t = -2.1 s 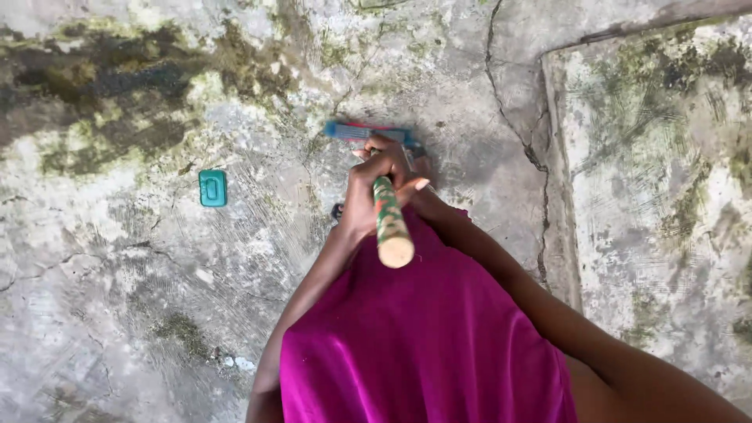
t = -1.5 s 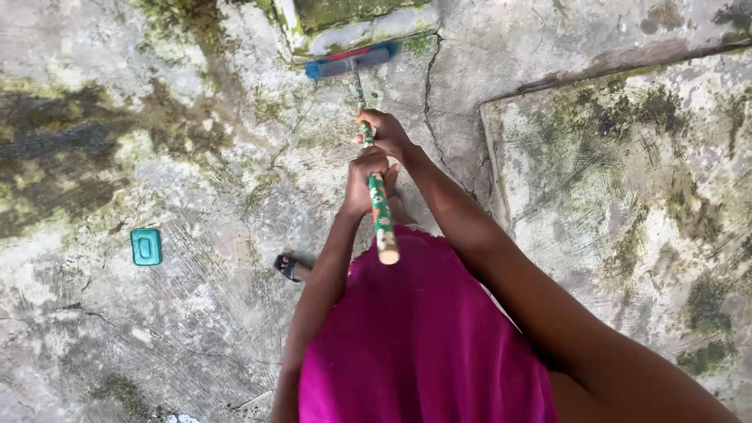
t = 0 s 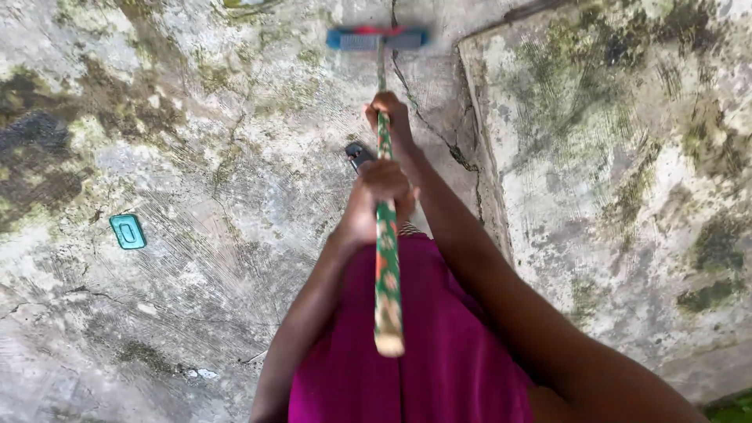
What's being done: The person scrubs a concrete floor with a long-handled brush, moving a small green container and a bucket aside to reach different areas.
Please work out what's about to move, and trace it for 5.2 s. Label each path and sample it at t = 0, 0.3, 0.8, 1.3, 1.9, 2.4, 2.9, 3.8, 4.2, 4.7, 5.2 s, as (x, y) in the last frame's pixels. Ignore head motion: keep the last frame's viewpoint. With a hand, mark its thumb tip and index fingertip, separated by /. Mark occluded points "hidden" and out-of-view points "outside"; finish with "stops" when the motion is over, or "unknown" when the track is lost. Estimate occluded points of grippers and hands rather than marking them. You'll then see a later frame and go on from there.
long-handled brush with blue head and green floral handle: (384, 135) (403, 215) (405, 227) (429, 250) (465, 260) (501, 250) (492, 207) (503, 234) (499, 258) (517, 296) (483, 300)
left hand: (410, 192)/(389, 205) (445, 284)/(424, 296) (430, 298)/(419, 305) (466, 330)/(450, 344) (519, 335)/(503, 356) (565, 327)/(552, 335) (547, 268)/(530, 279) (568, 311)/(558, 316) (563, 333)/(548, 351) (571, 375)/(556, 385) (524, 372)/(509, 377)
right hand: (365, 112)/(375, 119) (381, 182)/(389, 185) (382, 193)/(388, 196) (400, 198)/(414, 208) (429, 220)/(435, 221) (460, 208)/(469, 214) (449, 181)/(459, 183) (457, 200)/(461, 207) (454, 220)/(460, 221) (485, 256)/(479, 262) (453, 255)/(456, 261)

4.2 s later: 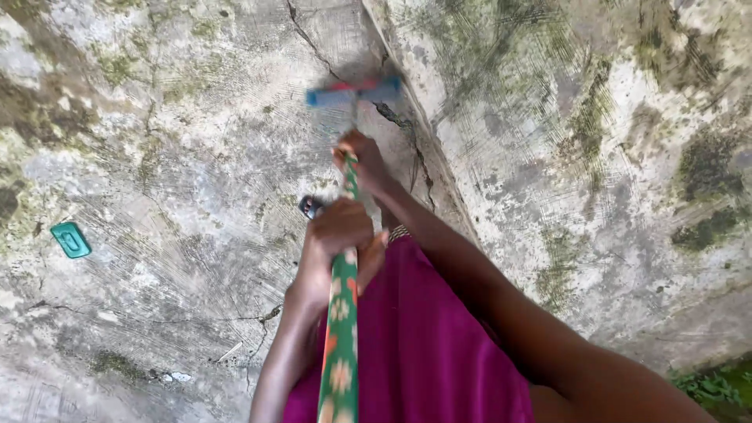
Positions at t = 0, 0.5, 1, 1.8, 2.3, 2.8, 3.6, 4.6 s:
long-handled brush with blue head and green floral handle: (350, 176) (391, 222) (372, 239) (400, 295) (400, 297) (430, 355) (434, 364) (431, 338)
left hand: (379, 233)/(356, 256) (427, 293)/(408, 306) (402, 306)/(385, 314) (427, 379)/(415, 384) (430, 377)/(412, 387) outside outside (464, 420)/outside
right hand: (332, 155)/(340, 156) (375, 191)/(375, 201) (353, 200)/(360, 208) (381, 246)/(384, 249) (381, 248)/(388, 257) (409, 305)/(418, 312) (408, 308)/(416, 313) (408, 287)/(419, 293)

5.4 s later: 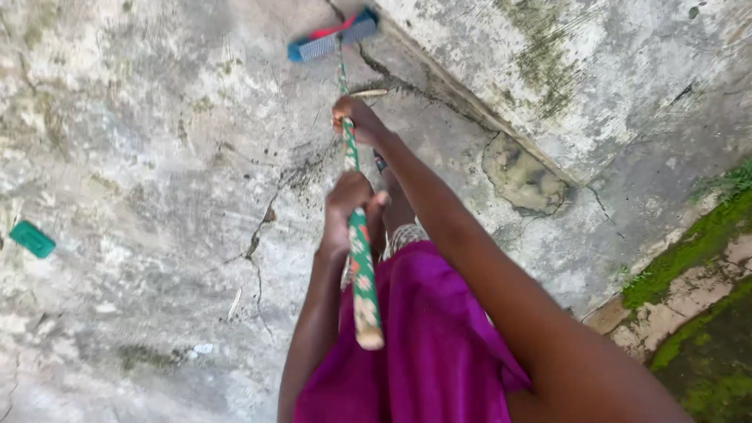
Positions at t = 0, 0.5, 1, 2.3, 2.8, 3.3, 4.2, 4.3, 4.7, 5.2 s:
long-handled brush with blue head and green floral handle: (350, 145) (426, 177) (424, 184) (429, 186) (440, 194) (443, 201) (436, 274) (442, 299) (509, 293) (440, 356)
left hand: (379, 189)/(360, 207) (480, 247)/(447, 260) (486, 249)/(451, 259) (479, 235)/(450, 250) (492, 226)/(465, 244) (475, 250)/(457, 264) (464, 332)/(444, 343) (488, 374)/(461, 380) (531, 363)/(510, 364) outside
right hand: (331, 126)/(343, 122) (403, 147)/(416, 154) (402, 161)/(412, 169) (409, 161)/(418, 172) (415, 167)/(420, 173) (424, 173)/(427, 177) (438, 238)/(433, 240) (421, 254)/(429, 258) (488, 246)/(498, 253) (405, 300)/(420, 295)

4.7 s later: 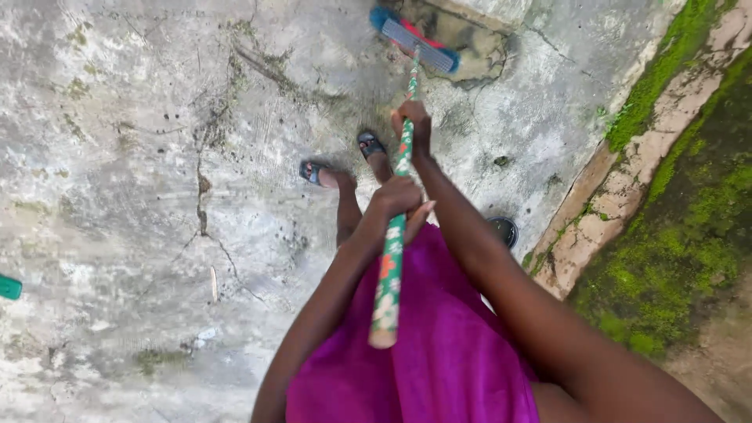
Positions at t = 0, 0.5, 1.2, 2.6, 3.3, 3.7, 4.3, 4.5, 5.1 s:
long-handled brush with blue head and green floral handle: (404, 148) (314, 230) (236, 250) (178, 119) (67, 138) (3, 223) (13, 192) outside outside
left hand: (424, 204)/(401, 214) (338, 301)/(319, 331) (229, 321)/(206, 355) (172, 167)/(153, 189) (41, 201)/(19, 214) outside outside outside outside
right hand: (387, 116)/(399, 119) (297, 198)/(312, 188) (245, 212)/(262, 211) (187, 101)/(195, 78) (94, 102)/(106, 105) (65, 186)/(66, 182) (71, 154)/(66, 142) (25, 159)/(29, 158) outside

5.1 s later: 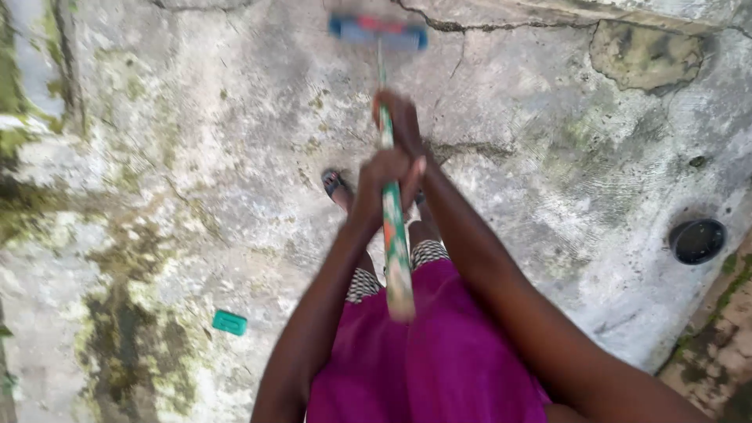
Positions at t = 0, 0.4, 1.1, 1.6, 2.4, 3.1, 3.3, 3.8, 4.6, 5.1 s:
long-handled brush with blue head and green floral handle: (387, 128) (341, 150) (306, 171) (294, 169) (229, 196) (258, 225) (285, 266) (338, 260) (388, 263) (384, 203)
left hand: (419, 168)/(404, 188) (372, 203)/(338, 228) (329, 219)/(295, 241) (313, 207)/(286, 233) (236, 225)/(219, 254) (265, 256)/(263, 276) (283, 301)/(281, 333) (374, 305)/(368, 331) (437, 322)/(417, 341) (424, 260)/(404, 283)
right hand: (377, 109)/(374, 114) (339, 125)/(340, 125) (311, 150)/(310, 147) (297, 145)/(295, 144) (241, 166)/(241, 177) (261, 202)/(263, 204) (285, 239)/(288, 237) (326, 227)/(325, 230) (377, 224)/(375, 228) (369, 158)/(368, 165)

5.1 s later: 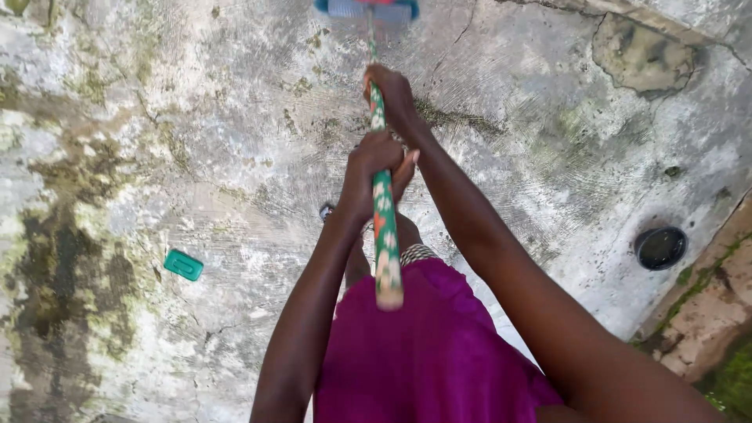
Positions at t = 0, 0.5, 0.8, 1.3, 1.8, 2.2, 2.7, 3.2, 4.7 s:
long-handled brush with blue head and green floral handle: (377, 108) (391, 193) (440, 152) (457, 183) (477, 194) (453, 270) (459, 309) (515, 288) (589, 306)
left hand: (414, 152)/(389, 175) (439, 244)/(408, 261) (489, 210)/(457, 228) (509, 245)/(480, 255) (508, 256)/(481, 265) (489, 353)/(465, 353) (486, 395)/(464, 393) (549, 385)/(523, 387) (656, 399)/(635, 396)
right hand: (367, 73)/(365, 83) (375, 170)/(378, 169) (425, 118)/(421, 123) (438, 155)/(433, 157) (461, 165)/(463, 162) (438, 234)/(439, 232) (447, 267)/(448, 265) (495, 240)/(498, 239) (549, 268)/(551, 262)

